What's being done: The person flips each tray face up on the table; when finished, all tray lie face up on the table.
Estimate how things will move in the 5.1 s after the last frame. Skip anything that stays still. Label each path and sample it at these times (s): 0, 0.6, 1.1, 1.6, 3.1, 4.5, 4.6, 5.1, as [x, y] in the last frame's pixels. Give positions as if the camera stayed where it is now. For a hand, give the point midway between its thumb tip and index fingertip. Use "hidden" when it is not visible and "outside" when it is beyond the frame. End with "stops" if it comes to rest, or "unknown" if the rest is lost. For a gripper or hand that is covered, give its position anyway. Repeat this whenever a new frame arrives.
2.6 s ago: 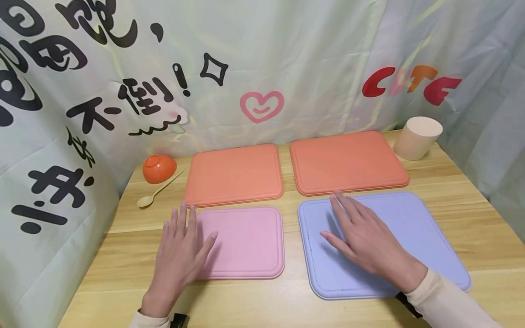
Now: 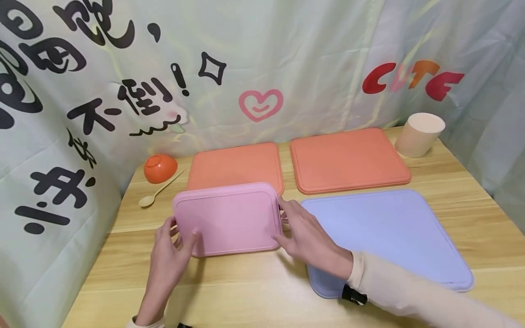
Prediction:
small pink tray: [228, 220] [225, 219] [224, 224] [232, 231] stops
large blue tray: [381, 241] [381, 241] [381, 241] [381, 241] [381, 241] [378, 235] [376, 231] [370, 210]
left hand: [189, 223] [171, 224] [166, 229] [177, 233] [286, 231] [308, 209] [305, 204] [296, 192]
right hand: [278, 217] [280, 226] [280, 234] [282, 237] [363, 209] [432, 201] [433, 197] [439, 178]

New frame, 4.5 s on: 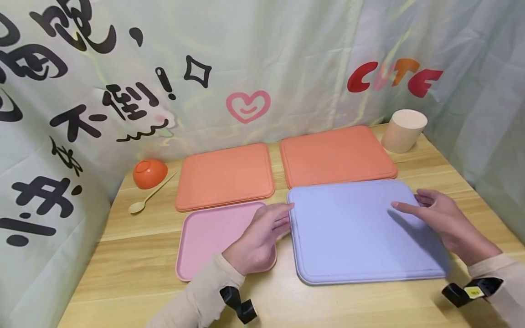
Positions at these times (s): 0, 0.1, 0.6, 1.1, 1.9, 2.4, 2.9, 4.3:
large blue tray: [365, 231] [363, 227] [356, 206] [352, 195] [355, 190] [367, 211] [366, 233] [357, 240]
left hand: [297, 208] [294, 203] [284, 192] [282, 184] [282, 192] [288, 228] [297, 277] [292, 201]
right hand: [416, 196] [417, 192] [422, 173] [431, 168] [450, 180] [471, 198] [447, 221] [422, 196]

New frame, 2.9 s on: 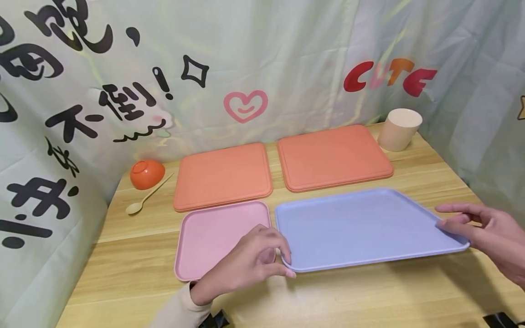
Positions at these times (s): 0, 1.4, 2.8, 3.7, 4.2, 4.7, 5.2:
large blue tray: [363, 231] [354, 238] stops
larger orange tray: [333, 158] [333, 158] [330, 159] [329, 158] [325, 149] [325, 139] [325, 135]
left hand: [296, 274] [290, 200] [295, 156] [290, 153] [284, 144] [281, 136] [273, 132]
right hand: [442, 218] [418, 193] [369, 151] [379, 142] [377, 135] [376, 128] [379, 118]

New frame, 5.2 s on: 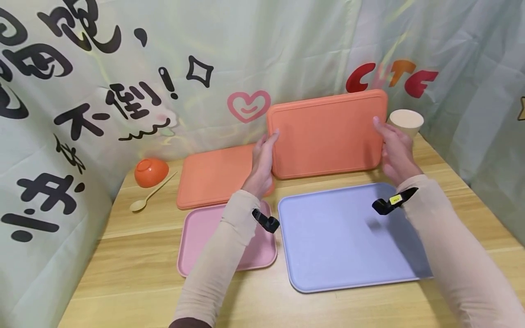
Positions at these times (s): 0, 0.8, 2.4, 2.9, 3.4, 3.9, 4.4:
larger orange tray: [326, 135] [330, 139] [329, 160] stops
left hand: [276, 131] [271, 135] [285, 165] [266, 162] [210, 171] [190, 188] [191, 187]
right hand: [380, 118] [402, 120] [385, 147] [355, 144] [311, 159] [273, 167] [266, 167]

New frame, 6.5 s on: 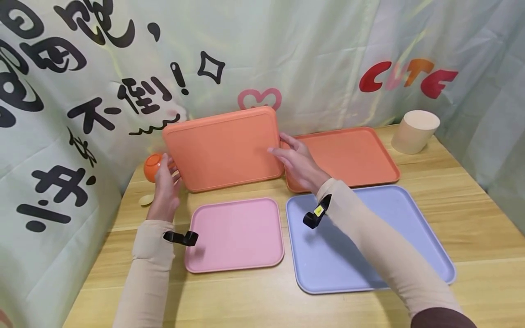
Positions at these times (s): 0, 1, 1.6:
smaller orange tray: [225, 149] [228, 164] [233, 169]
left hand: [173, 155] [178, 165] [193, 178]
right hand: [279, 140] [283, 145] [284, 166]

